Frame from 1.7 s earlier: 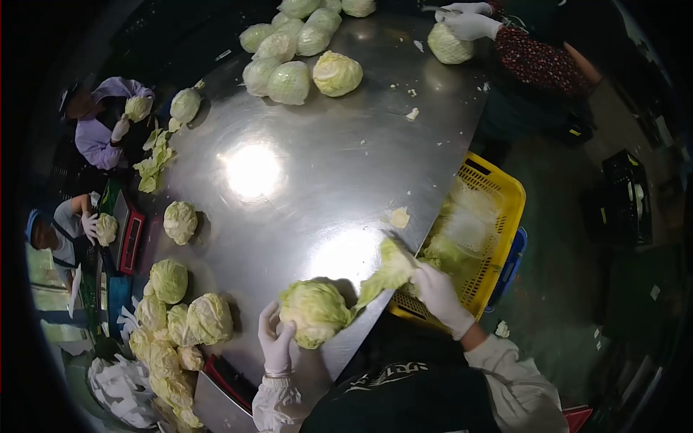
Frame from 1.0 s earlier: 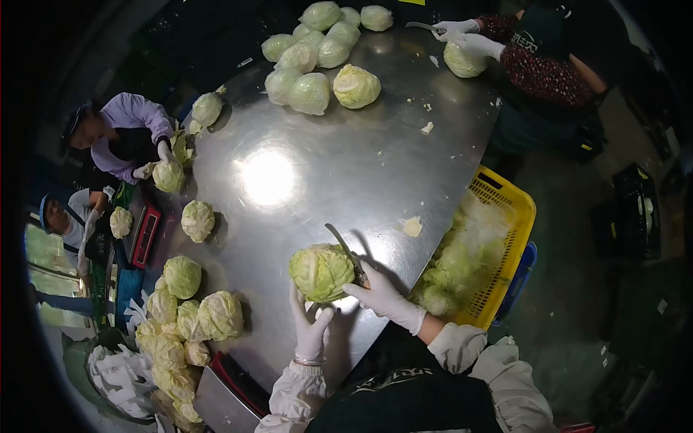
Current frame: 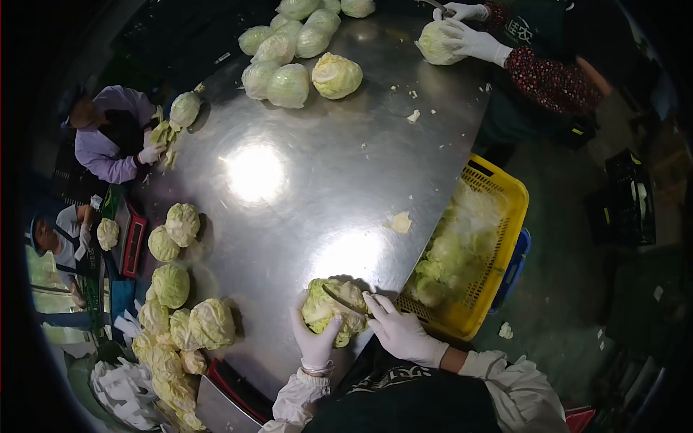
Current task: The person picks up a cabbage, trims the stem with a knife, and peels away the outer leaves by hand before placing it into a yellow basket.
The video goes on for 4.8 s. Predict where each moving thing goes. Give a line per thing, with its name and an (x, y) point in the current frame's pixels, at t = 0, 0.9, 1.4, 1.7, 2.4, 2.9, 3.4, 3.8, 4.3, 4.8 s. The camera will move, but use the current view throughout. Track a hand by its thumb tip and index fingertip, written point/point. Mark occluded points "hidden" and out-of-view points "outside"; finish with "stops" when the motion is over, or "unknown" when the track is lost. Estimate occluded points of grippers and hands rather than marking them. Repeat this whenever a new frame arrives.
green cabbage: (334, 310) (344, 326) (369, 299) (384, 307) (380, 307) (333, 329) (349, 337) (318, 338) (300, 335) (321, 328)
curved knife: (353, 306) (395, 247) (422, 265) (396, 270) (388, 279) (417, 270) (337, 305) (387, 269) (374, 308) (387, 305)
broad green cabbage leaf: hidden (375, 273) (455, 267) hidden hidden hidden hidden hidden hidden hidden
left hand: (342, 316)/(310, 292) (317, 342)/(327, 301) (360, 318)/(336, 281) (401, 329)/(366, 292) (398, 324)/(377, 289) (339, 357)/(306, 315) (367, 356)/(347, 336) (308, 352)/(289, 324) (258, 338)/(287, 311) (303, 331)/(329, 306)
right hand: (371, 322)/(369, 292) (411, 267)/(407, 275) (414, 305)/(416, 280) (398, 314)/(406, 291) (401, 304)/(407, 286) (414, 281)/(417, 271) (353, 326)/(357, 309) (407, 287)/(406, 284) (373, 327)/(365, 298) (389, 320)/(395, 318)

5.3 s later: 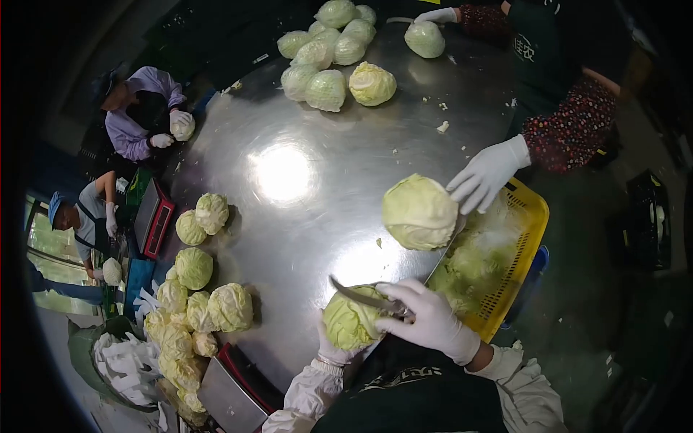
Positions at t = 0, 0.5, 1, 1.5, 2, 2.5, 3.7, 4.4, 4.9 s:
green cabbage: (354, 317) (373, 327) (371, 306) (375, 301) (379, 309) (354, 330) (359, 324) (279, 327) (300, 333)
curved knife: (371, 301) (390, 304) (386, 311) (383, 297) (402, 261) (453, 240) (453, 267) (405, 258) (329, 304)
light green cabbage leaf: hidden hidden hidden hidden (384, 275) (428, 242) (400, 260) (425, 240) hidden
left hand: (315, 307)/(354, 291) (342, 319)/(382, 329) (383, 325)/(349, 294) (390, 316)/(355, 289) (389, 329)/(355, 300) (360, 360)/(327, 319) (362, 333)/(327, 298) (247, 331)/(270, 310) (266, 332)/(295, 315)
right hand: (383, 324)/(384, 288) (386, 342)/(392, 298) (405, 323)/(410, 291) (402, 312)/(401, 282) (412, 271)/(410, 264) (452, 256)/(464, 234) (448, 280)/(451, 272) (415, 279)/(420, 248) (328, 337)/(327, 312)

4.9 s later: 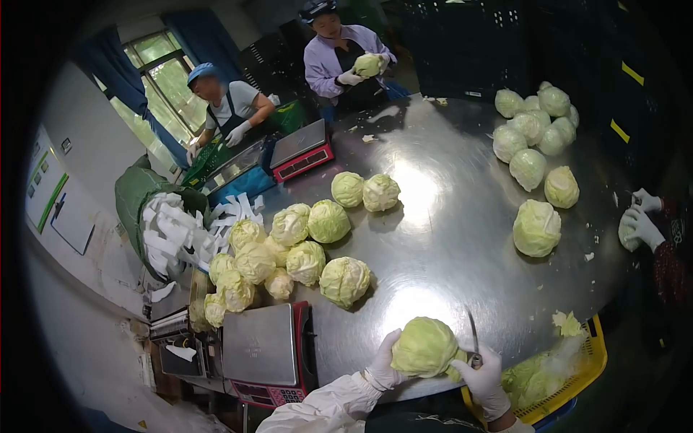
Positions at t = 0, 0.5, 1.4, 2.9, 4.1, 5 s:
green cabbage: (424, 346) (259, 269) (248, 233) hidden hidden hidden
large pale cabbage: (537, 228) (537, 228) (537, 228) (481, 356) (488, 347) (459, 359)
curved knife: (474, 340) (514, 355) (498, 346) (508, 378) hidden (495, 350)
left hand: (400, 328)/(426, 330) (259, 264)/(242, 257) (256, 216)/(238, 203) (475, 380)/(488, 321) (495, 356)/(498, 319) (444, 382)/(458, 326)
right hand: (453, 364)/(466, 345) (508, 373)/(511, 365) (490, 370)/(508, 347) (504, 393)/(514, 379) (512, 367)/(517, 360) (488, 371)/(483, 360)

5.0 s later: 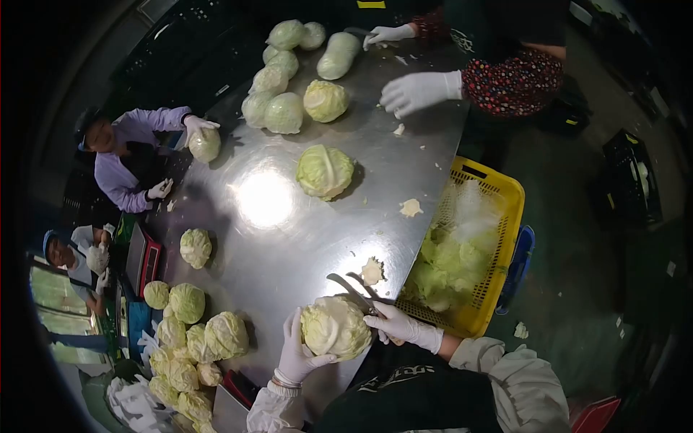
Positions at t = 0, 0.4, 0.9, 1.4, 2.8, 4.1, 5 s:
large pale cabbage: (336, 328) (334, 320) (341, 319) (345, 314) (333, 333) (321, 338) (335, 319)
curved knife: (358, 296) (368, 309) (341, 314) hidden (351, 301) (337, 326) (373, 315)
large pale cabbage leaf: hidden hidden hidden (347, 273) (412, 207) stops
left hand: (338, 358)/(299, 309) (340, 342)/(303, 303) (347, 324)/(314, 300) (352, 323)/(315, 300) (333, 355)/(301, 324) (340, 358)/(293, 334) (350, 340)/(315, 316)
right hand: (364, 320)/(362, 309) (364, 340)/(369, 302) (371, 324)/(361, 298) (361, 281)/(356, 264) (361, 335)/(359, 302) (345, 346)/(336, 323) (363, 329)/(363, 293)

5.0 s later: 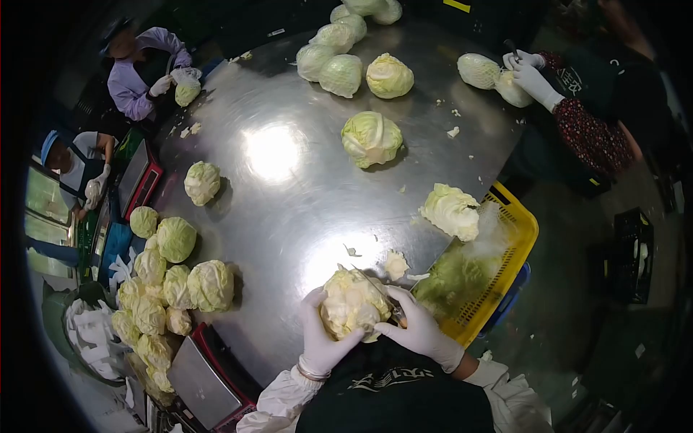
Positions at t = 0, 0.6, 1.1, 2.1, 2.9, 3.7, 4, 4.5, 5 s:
large pale cabbage: (354, 304) (369, 305) (357, 329) (347, 324) (352, 330) (369, 304) (379, 300) (388, 296) (385, 297)
curved knife: (394, 310) (384, 296) (468, 240) (365, 302) (371, 287) (365, 311) (394, 287) (417, 279) (403, 293)
left hand: (363, 329)/(331, 295) (389, 328)/(361, 296) (371, 360)/(341, 331) (363, 351)/(319, 319) (359, 360)/(345, 327) (374, 326)/(341, 289) (391, 326)/(360, 282) (396, 322)/(365, 276) (396, 322)/(364, 277)
right hand: (381, 321)/(389, 284) (405, 322)/(406, 293) (467, 263)/(475, 245) (371, 345)/(377, 301) (394, 311)/(393, 300) (381, 337)/(376, 297) (403, 318)/(405, 287) (411, 308)/(423, 282) (414, 312)/(416, 295)

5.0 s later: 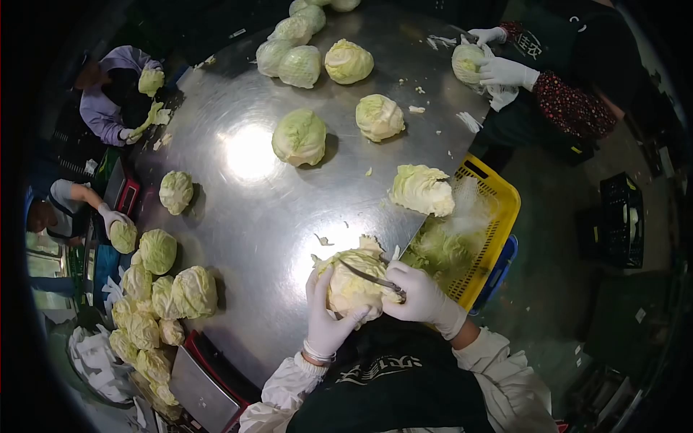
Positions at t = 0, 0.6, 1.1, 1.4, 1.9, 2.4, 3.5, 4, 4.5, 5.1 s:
large pale cabbage: (355, 285) (342, 290) (347, 294) (342, 294) (336, 298) (322, 316) (354, 306) (350, 313) (344, 321) (343, 312)
curved knife: (372, 278) (379, 271) (387, 285) (359, 282) (381, 292) (379, 248) (378, 250) (360, 263) (344, 274) (402, 286)
left hand: (370, 309)/(332, 266) (344, 308)/(311, 275) (344, 314)/(311, 276) (342, 316)/(310, 278) (326, 323)/(299, 282) (316, 334)/(295, 305) (367, 338)/(337, 293) (359, 347)/(340, 307) (351, 355)/(301, 295) (353, 344)/(320, 299)
right hand: (386, 297)/(387, 280) (378, 298)/(375, 275) (373, 314)/(372, 268) (384, 303)/(380, 286) (366, 317)/(372, 277) (386, 268)/(394, 263) (393, 266)/(400, 263) (369, 302)/(363, 279) (351, 299)/(355, 266) (384, 302)/(390, 271)

